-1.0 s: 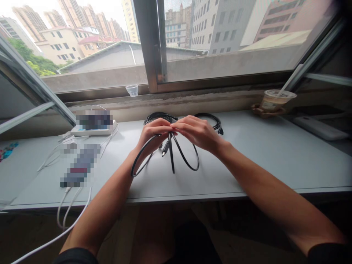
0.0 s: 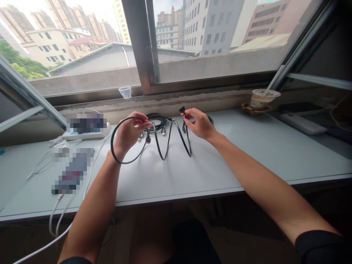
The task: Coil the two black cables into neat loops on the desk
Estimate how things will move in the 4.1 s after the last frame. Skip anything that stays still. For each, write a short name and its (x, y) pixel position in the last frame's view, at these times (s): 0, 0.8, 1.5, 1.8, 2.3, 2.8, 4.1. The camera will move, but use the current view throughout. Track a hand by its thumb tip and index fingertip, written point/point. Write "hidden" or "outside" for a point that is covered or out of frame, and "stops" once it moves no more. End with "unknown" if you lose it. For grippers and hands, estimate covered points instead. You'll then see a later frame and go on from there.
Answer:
black HDMI cable: (157, 139) (155, 139) (157, 140) (156, 139) (158, 142) (161, 145) (161, 124)
left hand: (151, 124)/(147, 122) (144, 121)/(143, 110) (147, 123)/(148, 117) (144, 121)/(142, 114) (155, 121)/(150, 123) (170, 138)/(168, 131) (141, 119)/(147, 122)
right hand: (186, 120)/(181, 117) (185, 120)/(182, 111) (184, 120)/(183, 119) (183, 121)/(183, 121) (176, 131)/(172, 133) (169, 143)/(168, 142) (182, 126)/(179, 112)

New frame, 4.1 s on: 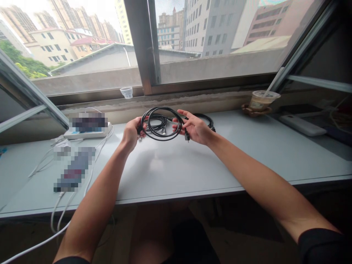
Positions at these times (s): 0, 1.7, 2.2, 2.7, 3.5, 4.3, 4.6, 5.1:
black HDMI cable: (162, 124) (163, 140) (159, 135) (161, 141) (162, 133) (165, 137) (166, 140) (167, 142)
left hand: (143, 118)/(148, 122) (159, 123)/(161, 121) (145, 123)/(147, 120) unknown
right hand: (183, 126)/(179, 112) (171, 124)/(169, 121) (169, 131)/(174, 130) (170, 128)/(171, 128) (174, 118)/(170, 117) (173, 121)/(170, 122) (171, 127)/(168, 125) (174, 131)/(169, 128)

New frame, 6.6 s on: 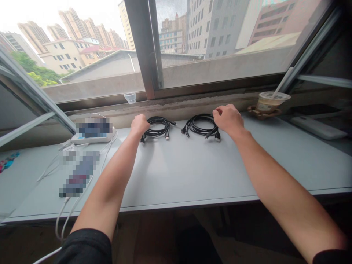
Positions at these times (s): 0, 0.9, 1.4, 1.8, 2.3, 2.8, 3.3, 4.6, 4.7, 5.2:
black HDMI cable: (157, 125) (171, 141) (166, 145) (159, 141) (159, 136) (158, 136) (147, 139) (156, 142) (155, 142) (145, 146)
left hand: (147, 127)/(146, 124) (170, 131)/(172, 123) (163, 129)/(163, 126) (134, 116)/(137, 117) (122, 115)/(125, 113) (121, 115)/(123, 114) (96, 117)/(100, 113) (133, 118)/(135, 119) (129, 117)/(132, 117) (110, 116)/(116, 116)
right hand: (216, 112)/(216, 113) (179, 127)/(175, 124) (180, 131)/(170, 127) (191, 129)/(185, 128) (206, 125)/(199, 113) (200, 120)/(199, 111) (198, 124)/(197, 117) (189, 128)/(191, 127) (189, 129)/(192, 127) (187, 133)/(185, 133)

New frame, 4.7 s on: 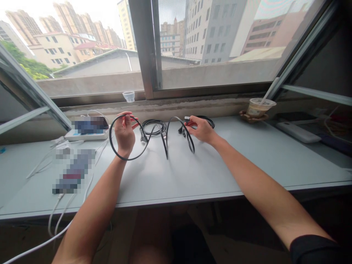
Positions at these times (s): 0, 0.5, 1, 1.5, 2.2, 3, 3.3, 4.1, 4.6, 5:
black HDMI cable: (156, 138) (148, 141) (161, 149) (164, 147) (171, 145) (171, 136) (176, 138) (169, 149) (171, 144) (176, 137)
left hand: (129, 115)/(132, 115) (111, 113)/(115, 113) (160, 126)/(158, 128) (168, 139)/(165, 126) (160, 135)/(158, 118) (160, 133)/(161, 134) (161, 130)/(165, 133) (165, 129)/(167, 132) (160, 127)/(163, 127) (165, 134)/(166, 133)
right hand: (185, 129)/(188, 127) (184, 132)/(182, 132) (170, 144)/(169, 147) (167, 150)/(171, 153) (181, 130)/(182, 133) (177, 123)/(175, 120) (181, 123)/(176, 121) (170, 129)/(167, 131) (172, 127)/(167, 126) (176, 123)/(174, 123)

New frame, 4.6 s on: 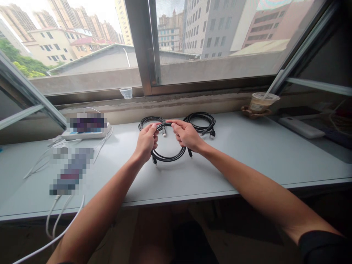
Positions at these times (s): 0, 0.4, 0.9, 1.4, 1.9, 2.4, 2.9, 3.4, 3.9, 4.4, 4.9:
black HDMI cable: (169, 142) (175, 135) (193, 113) (200, 119) stops
black HDMI cable: (151, 122) (151, 122) (151, 122) (151, 122) (153, 125) (167, 136) (168, 142) (163, 136) (159, 133) stops
left hand: (158, 124)/(161, 124) (164, 132)/(164, 130) (160, 125)/(162, 127) (157, 130)/(158, 132) (146, 129)/(145, 123) (158, 132)/(164, 121) (164, 129)/(165, 123) (138, 111)/(142, 110) (108, 108)/(113, 99) (96, 109)/(93, 98) (125, 110)/(127, 108)
right hand: (170, 124)/(166, 123) (175, 119)/(173, 120) (200, 106)/(201, 111) (214, 115)/(216, 108) (207, 107)/(202, 106) (173, 127)/(167, 119) (177, 125)/(172, 124) (191, 125)/(179, 117) (194, 124)/(188, 123) (203, 117)/(196, 119) (196, 117)/(186, 120)

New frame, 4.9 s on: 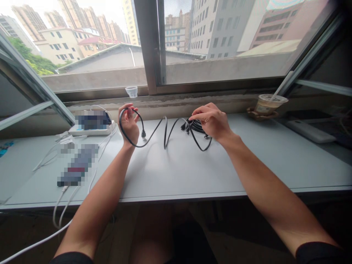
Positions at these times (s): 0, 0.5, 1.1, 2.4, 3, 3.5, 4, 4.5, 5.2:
black HDMI cable: (166, 131) (171, 128) (173, 133) (170, 139) (166, 150) (166, 150) (168, 147) (168, 147) (175, 147)
left hand: (131, 108)/(132, 106) (132, 108)/(133, 107) (144, 111)/(146, 109) (150, 110)/(148, 112) (139, 109)/(140, 109) (140, 109)/(140, 112) (154, 114)/(153, 117) (156, 118)/(157, 121) (162, 139)/(168, 134)
right hand: (201, 117)/(191, 120) (212, 110)/(203, 114) (211, 104)/(207, 106) (186, 131)/(185, 134) (173, 143)/(167, 134) (171, 142)/(173, 143) (171, 133)/(175, 135) (172, 132)/(176, 129) (176, 140)/(177, 132)

